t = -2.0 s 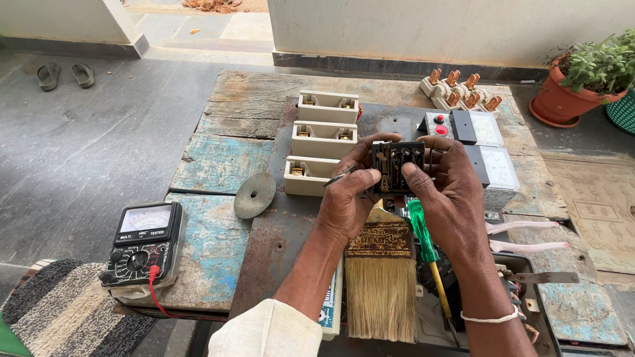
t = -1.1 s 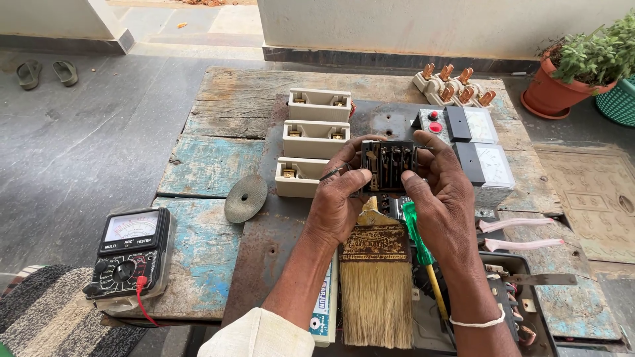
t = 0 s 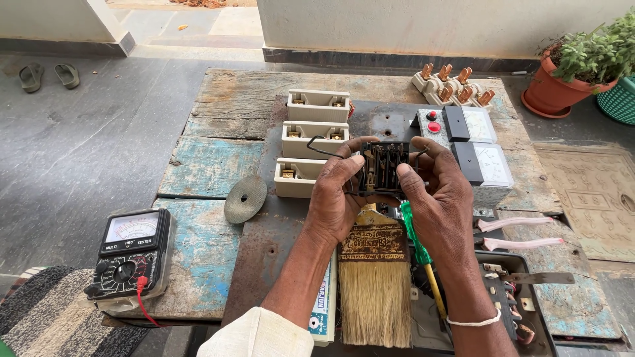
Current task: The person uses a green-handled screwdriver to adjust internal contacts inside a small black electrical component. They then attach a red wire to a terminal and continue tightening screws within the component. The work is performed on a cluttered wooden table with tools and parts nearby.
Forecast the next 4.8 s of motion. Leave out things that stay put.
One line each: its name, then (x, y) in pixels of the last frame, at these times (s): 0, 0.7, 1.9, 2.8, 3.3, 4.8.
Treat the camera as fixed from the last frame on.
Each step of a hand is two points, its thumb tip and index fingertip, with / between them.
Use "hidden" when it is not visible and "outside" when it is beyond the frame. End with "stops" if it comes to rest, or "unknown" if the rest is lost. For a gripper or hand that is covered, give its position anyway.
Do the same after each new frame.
small black electrical component: (384, 168) (386, 174) (372, 162) (372, 165) (365, 159) (370, 155)
green-handled screwdriver: (423, 256) (423, 256) (427, 221) (377, 125) (414, 173) (424, 193)
left hand: (359, 160)/(375, 142) (362, 156)/(379, 159) (349, 148)/(359, 142) (355, 155)/(359, 145) (352, 154)/(358, 144) (346, 147)/(357, 145)
right hand: (403, 170)/(416, 143) (408, 162)/(407, 154) (430, 164)/(448, 179) (427, 74)/(435, 67) (367, 171)/(387, 142) (390, 173)/(396, 167)

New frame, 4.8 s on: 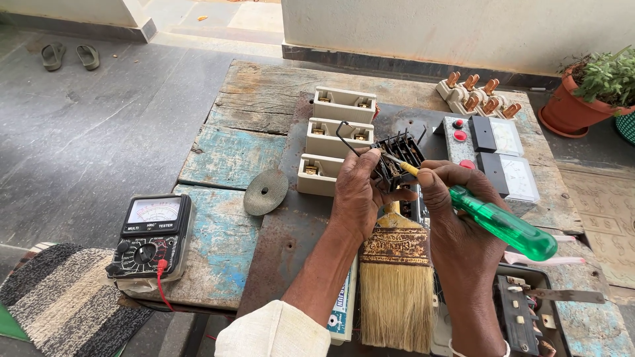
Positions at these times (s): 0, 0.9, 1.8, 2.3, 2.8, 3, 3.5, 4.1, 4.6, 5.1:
small black electrical component: (398, 160) (401, 157) (391, 148) stops
green-handled screwdriver: (466, 201) (462, 209) (435, 178) (438, 184) (445, 188) (448, 186) (450, 188) stops
left hand: (374, 149)/(385, 148) (377, 150)/(388, 150) (365, 152)/(372, 144) stops
right hand: (424, 179)/(429, 173) (421, 177)/(427, 169) (393, 164)/(399, 157) (398, 166)/(403, 162) (400, 167)/(407, 163) (404, 164)/(411, 162) (405, 165)/(412, 161) stops

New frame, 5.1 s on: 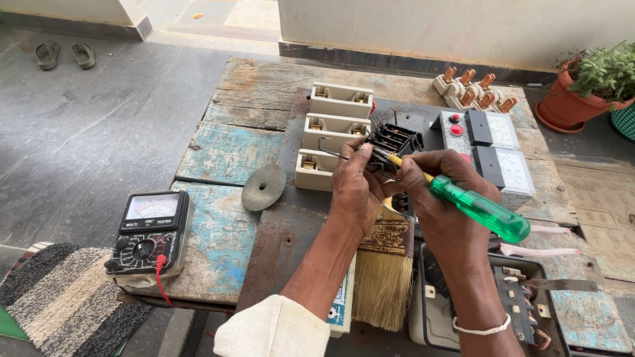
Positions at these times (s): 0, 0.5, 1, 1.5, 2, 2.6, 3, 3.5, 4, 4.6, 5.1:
small black electrical component: (394, 145) (395, 146) (395, 146) (395, 146) (395, 147) (399, 147) (396, 148) (390, 150) (389, 150) (399, 151) (397, 162)
green-handled screwdriver: (447, 187) (446, 191) (448, 191) (449, 190) (447, 192) (452, 194) (507, 192) (455, 200) (405, 226) (384, 236) (362, 258)
left hand: (365, 146)/(373, 139) (365, 146)/(373, 140) (366, 146)/(373, 138) (367, 146)/(374, 138) (366, 147)/(374, 138) (370, 147)/(377, 139) (370, 145)/(375, 132) (371, 144)/(378, 127) (371, 145)/(378, 123) (376, 145)/(383, 121) (382, 150)/(385, 142)
right hand: (406, 165)/(411, 162) (404, 168)/(411, 163) (405, 168)/(412, 164) (407, 168)/(415, 162) (404, 170)/(413, 163) (408, 170)/(416, 165) (451, 156)/(458, 164) (417, 187)/(440, 192) (388, 226)/(409, 226) (371, 240)/(400, 242) (449, 188)/(452, 181)

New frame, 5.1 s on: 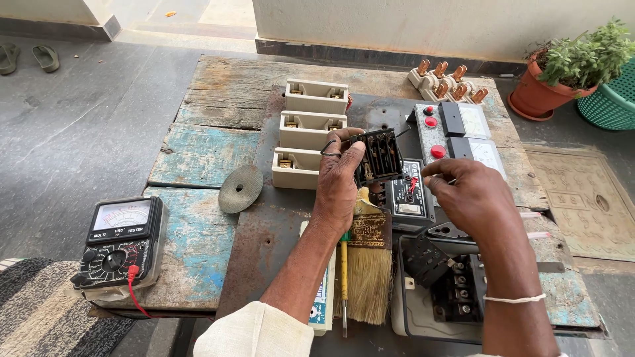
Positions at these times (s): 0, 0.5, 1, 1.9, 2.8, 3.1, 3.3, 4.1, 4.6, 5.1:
small black electrical component: (375, 156) (381, 163) (381, 165) (395, 188) stops
short red wire: (413, 184) (416, 185) (418, 184) (416, 155) (403, 160) (406, 162) (404, 161) stops
left hand: (359, 145)/(362, 136) (366, 150)/(371, 142) (369, 152)/(372, 143) (380, 174)/(398, 161) (387, 179)/(402, 157) (385, 181)/(403, 160) (384, 180)/(402, 159) (384, 178)/(403, 159) (387, 175)/(403, 158) (388, 172)/(401, 157)
right hand: (427, 179)/(430, 173) (416, 187)/(420, 180) (419, 190)/(423, 183) (422, 147)/(422, 140) (412, 153)/(412, 145) (415, 152)/(412, 145) (415, 153)/(412, 145) (418, 161)/(414, 150) (413, 156)/(411, 146) (411, 159)/(406, 150)

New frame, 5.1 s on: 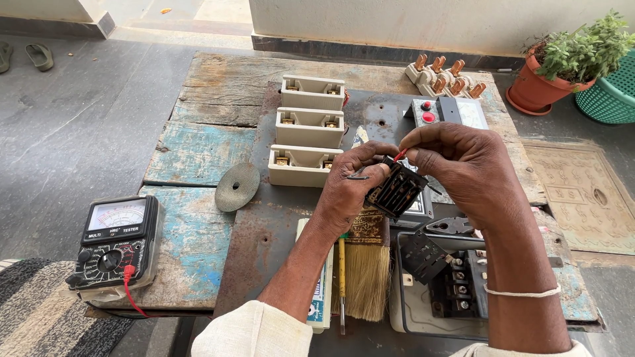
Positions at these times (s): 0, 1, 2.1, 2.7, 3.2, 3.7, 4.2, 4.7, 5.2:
small black electrical component: (397, 188) (397, 186) (396, 184) (396, 187) (398, 185) (393, 179) (377, 167) (378, 165) (364, 156)
short red wire: (400, 155) (393, 154) (396, 152) (397, 153) (399, 154) (387, 147) (367, 137) (365, 136) (344, 130)
left hand: (386, 169)/(399, 154) (385, 164)/(396, 148) (388, 165)/(398, 152) (395, 165)/(398, 153) (395, 165)/(399, 154) (382, 159)/(392, 146) (359, 141)/(371, 141) (357, 140)/(372, 139) (338, 135)/(354, 133)
right hand: (410, 156)/(404, 147) (402, 155)/(395, 147) (408, 144)/(401, 138) (402, 161)/(397, 150) (404, 142)/(409, 144) (411, 139)/(414, 134) (398, 192)/(402, 187) (397, 199)/(404, 194) (415, 177)/(415, 175)

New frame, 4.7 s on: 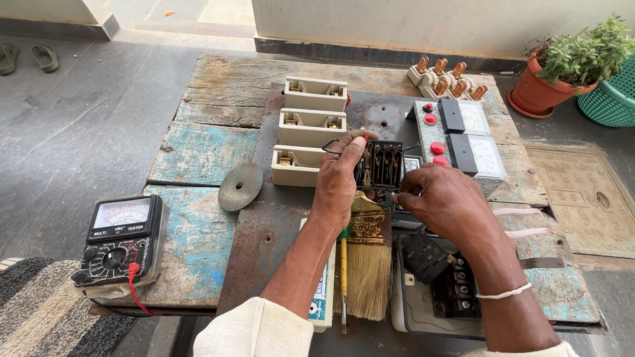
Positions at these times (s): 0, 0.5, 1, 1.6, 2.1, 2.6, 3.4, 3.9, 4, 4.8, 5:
small black electrical component: (380, 166) (366, 157) (367, 158) (373, 161) (376, 160) (378, 171) (384, 177) (387, 179) (386, 179) (383, 162) (376, 157)
short red wire: (367, 137) (346, 130) hidden hidden hidden hidden (374, 148) (370, 145) (369, 144) (362, 140) (358, 138)
left hand: (359, 141)/(374, 139) (340, 136)/(357, 133) (345, 138)/(360, 135) (350, 140)/(363, 136) (351, 139)/(360, 138) (361, 142)/(367, 143) (367, 145)/(374, 146) (371, 150)/(373, 145) (370, 152)/(374, 147) (368, 155)/(373, 138) (367, 159)/(370, 133)
right hand: (399, 199)/(406, 195) (417, 178)/(417, 175) (423, 184)/(421, 177) (408, 187)/(406, 183) (436, 155)/(429, 132) (387, 149)/(386, 134) (381, 147)/(379, 143) (381, 145)/(379, 143) (382, 146)/(379, 144) (397, 132)/(402, 121) (386, 145)/(392, 131)

